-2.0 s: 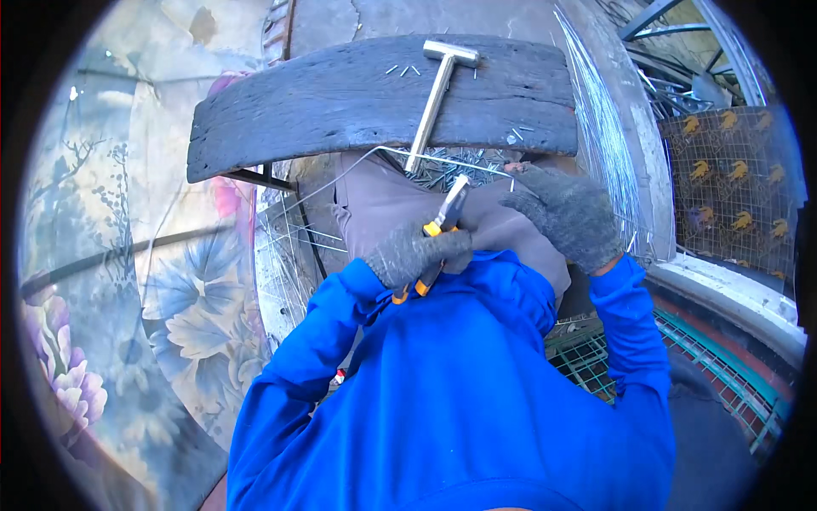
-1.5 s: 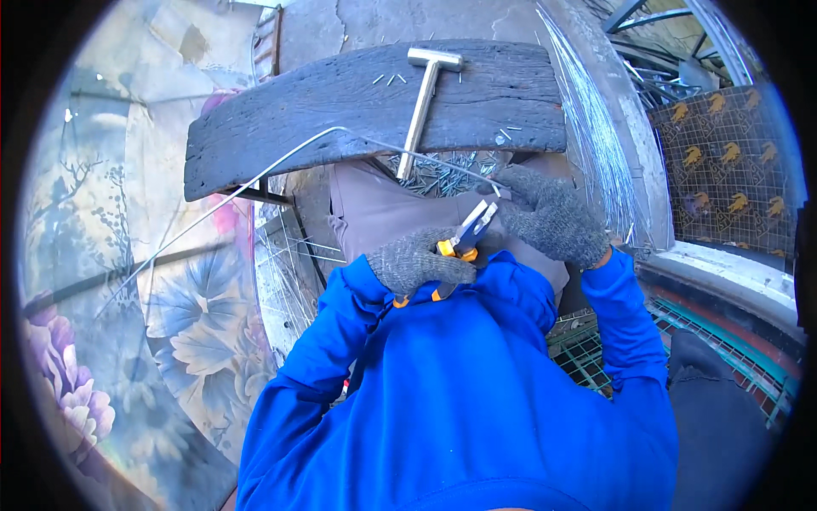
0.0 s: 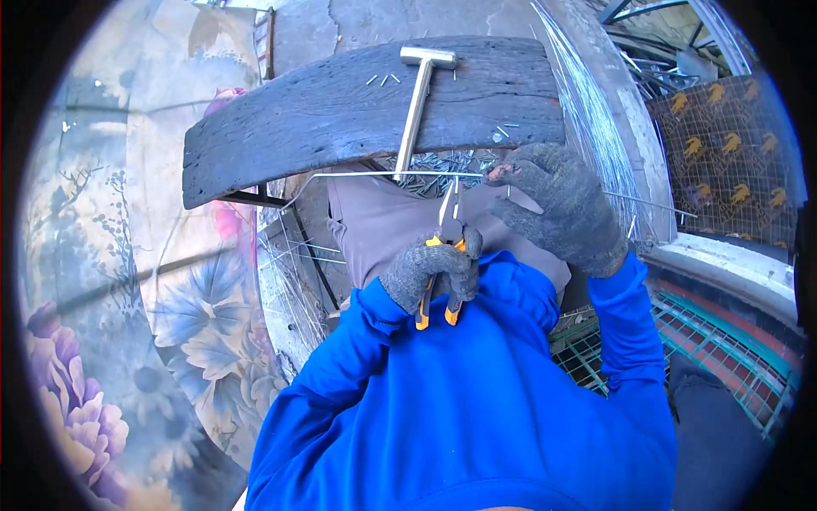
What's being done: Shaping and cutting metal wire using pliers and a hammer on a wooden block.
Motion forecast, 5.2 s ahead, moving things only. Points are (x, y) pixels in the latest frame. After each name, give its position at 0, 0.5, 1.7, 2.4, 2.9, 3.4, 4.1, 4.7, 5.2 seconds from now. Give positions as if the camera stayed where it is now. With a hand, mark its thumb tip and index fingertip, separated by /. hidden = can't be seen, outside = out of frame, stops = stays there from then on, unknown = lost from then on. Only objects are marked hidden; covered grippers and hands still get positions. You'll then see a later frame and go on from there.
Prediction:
pliers with yellow and black handles: (446, 245) (457, 258) (474, 275) (481, 273) (486, 255) (484, 268) (481, 274) (481, 275) (485, 287)
long bent metal wire: (396, 174) (410, 190) (415, 138) (480, 128) (454, 105) (393, 152) (377, 182) (379, 178) (371, 210)
left hand: (465, 259)/(468, 262) (473, 279)/(487, 270) (492, 290)/(502, 274) (504, 304)/(503, 292) (503, 285)/(508, 266) (484, 300)/(503, 270) (481, 321)/(515, 288) (483, 313)/(510, 287) (503, 321)/(505, 310)
right hand: (511, 201)/(503, 174) (528, 206)/(510, 187) (601, 187)/(592, 163) (669, 175)/(659, 158) (587, 184)/(581, 168) (546, 222)/(539, 206) (537, 229)/(528, 213) (540, 228)/(531, 206) (537, 236)/(530, 212)

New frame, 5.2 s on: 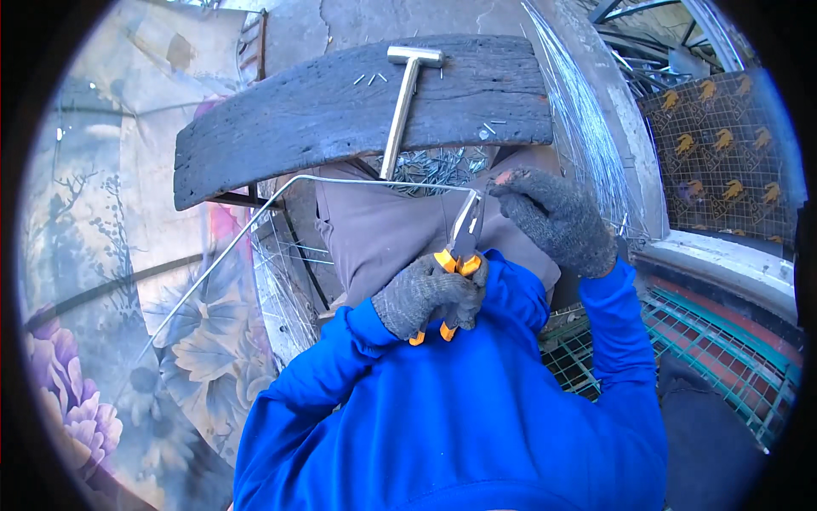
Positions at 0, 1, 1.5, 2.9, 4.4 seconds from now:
pliers with yellow and black handles: (456, 262) (436, 240) (453, 266) (457, 268) (431, 251)
long bent metal wire: (338, 180) (311, 156) (245, 137) (310, 136) (292, 165)
left hand: (475, 298)/(478, 288) (455, 272)/(446, 263) (473, 318)/(491, 294) (467, 307)/(493, 268) (452, 272)/(456, 270)
right hand: (509, 206)/(501, 182) (488, 191)/(479, 170) (490, 197)/(478, 176) (500, 196)/(481, 174) (505, 204)/(494, 180)

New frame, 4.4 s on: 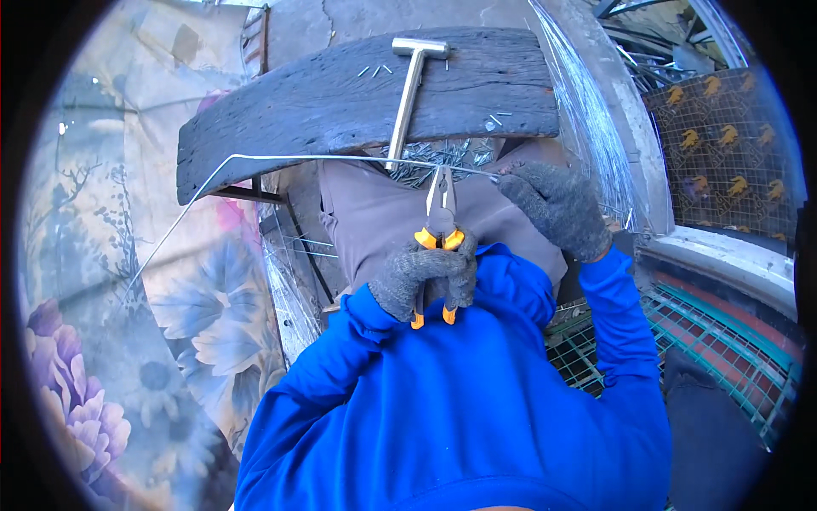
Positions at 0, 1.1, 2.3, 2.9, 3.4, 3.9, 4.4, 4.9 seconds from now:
pliers with yellow and black handles: (439, 241) (450, 265) (440, 247) (448, 256) (458, 256) (459, 256) (450, 239) (447, 251)
long bent metal wire: (300, 157) (265, 169) (294, 180) (270, 173) (271, 188) (272, 190) (312, 166) (260, 152)
left hand: (460, 262)/(463, 260) (477, 304)/(480, 287) (462, 269)/(454, 273) (459, 285)/(472, 244) (471, 289)/(486, 263) (480, 292)/(486, 279) (472, 260)/(475, 247) (459, 285)/(477, 277)
right hand: (512, 196)/(501, 172) (516, 197)/(508, 187) (522, 202)/(515, 189) (517, 199)/(508, 182) (512, 212)/(503, 192) (506, 212)/(492, 192) (515, 202)/(500, 186) (509, 215)/(483, 189)

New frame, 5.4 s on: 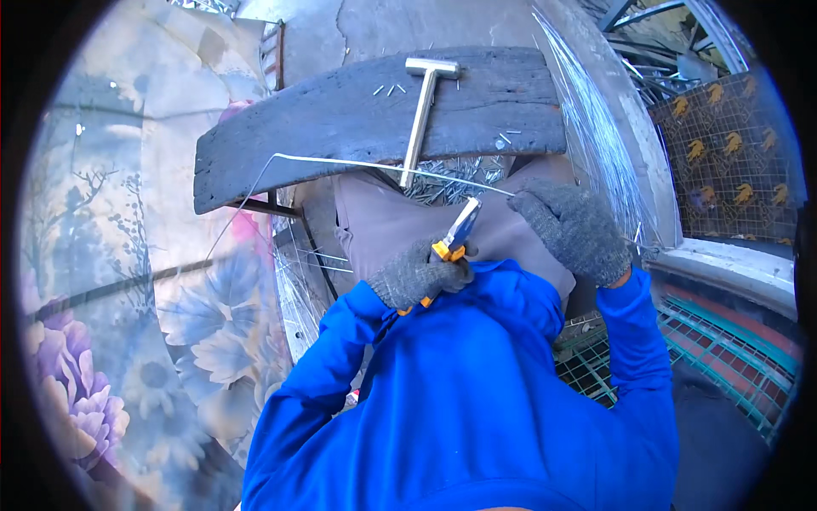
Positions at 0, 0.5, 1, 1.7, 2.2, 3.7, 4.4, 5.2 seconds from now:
pliers with yellow and black handles: (446, 252) (449, 250) (439, 224) (456, 220) (481, 233) (351, 182) (434, 218) (459, 240)
long bent metal wire: (325, 160) outside (677, 50) (512, 199) (542, 196) (430, 208) (457, 190) (434, 159)
left hand: (461, 281)/(471, 258) (463, 274)/(472, 254) (458, 232)/(465, 217) (480, 233)/(473, 207) (506, 248)/(501, 218) (321, 169)/(365, 155) (457, 218)/(464, 225) (477, 265)/(487, 230)
right hand: (535, 223)/(519, 200) (611, 110)/(587, 95) (591, 94)/(586, 98) (542, 175)/(542, 170) (586, 169)/(594, 150) (479, 226)/(464, 219) (477, 184)/(464, 197) (487, 172)/(474, 176)

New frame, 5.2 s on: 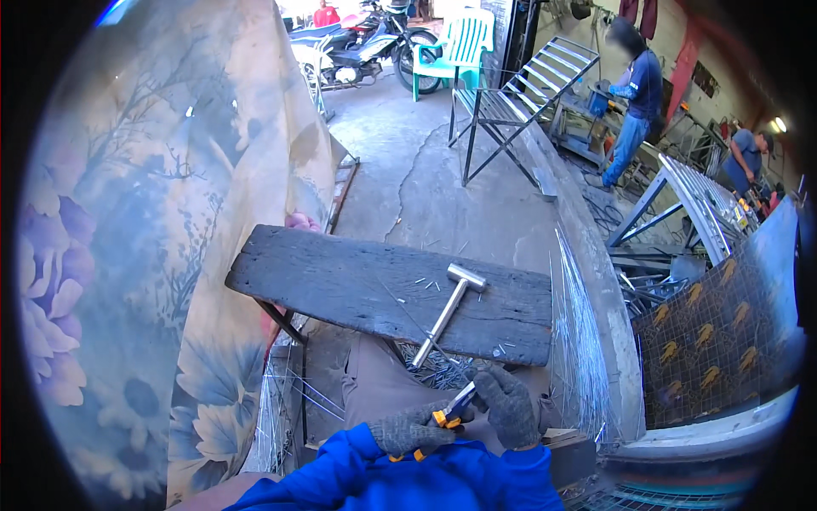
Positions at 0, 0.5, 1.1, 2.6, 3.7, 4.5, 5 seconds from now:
pliers with yellow and black handles: (444, 419) (442, 422) (422, 405) (426, 417) (424, 425) (402, 429) (376, 394)
long bent metal wire: (447, 356) (446, 366) (448, 366) (472, 384) (472, 403) (437, 385) (435, 405)
left hand: (453, 440)/(468, 417) (452, 440)/(461, 434) (435, 425)/(439, 427) (446, 433)/(442, 439) (440, 449)/(433, 448) (414, 436)/(437, 437) (376, 378)/(398, 374)
right hand: (482, 376)/(471, 376) (478, 386)/(469, 381) (484, 418)/(480, 412) (510, 392)/(509, 395) (499, 424)/(498, 420) (487, 410)/(491, 406) (459, 426)/(456, 412)

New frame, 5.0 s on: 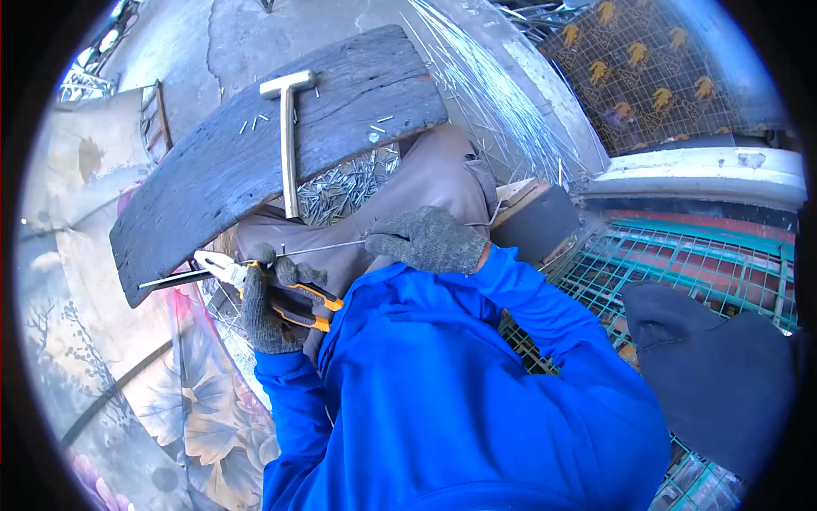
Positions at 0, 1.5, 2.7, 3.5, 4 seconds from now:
pliers with yellow and black handles: (264, 286) (133, 284) (243, 294) (264, 289) (260, 295)
long bent metal wire: (334, 245) (233, 211) (322, 181) (338, 178) (340, 181)
left hand: (250, 272)/(269, 245) (110, 287)/(137, 213) (251, 298)/(274, 267) (280, 302)/(293, 273) (273, 303)/(292, 281)
right hand: (379, 250)/(370, 234) (422, 228)/(383, 208) (449, 196)/(427, 182) (474, 180)/(445, 167) (470, 176)/(448, 165)

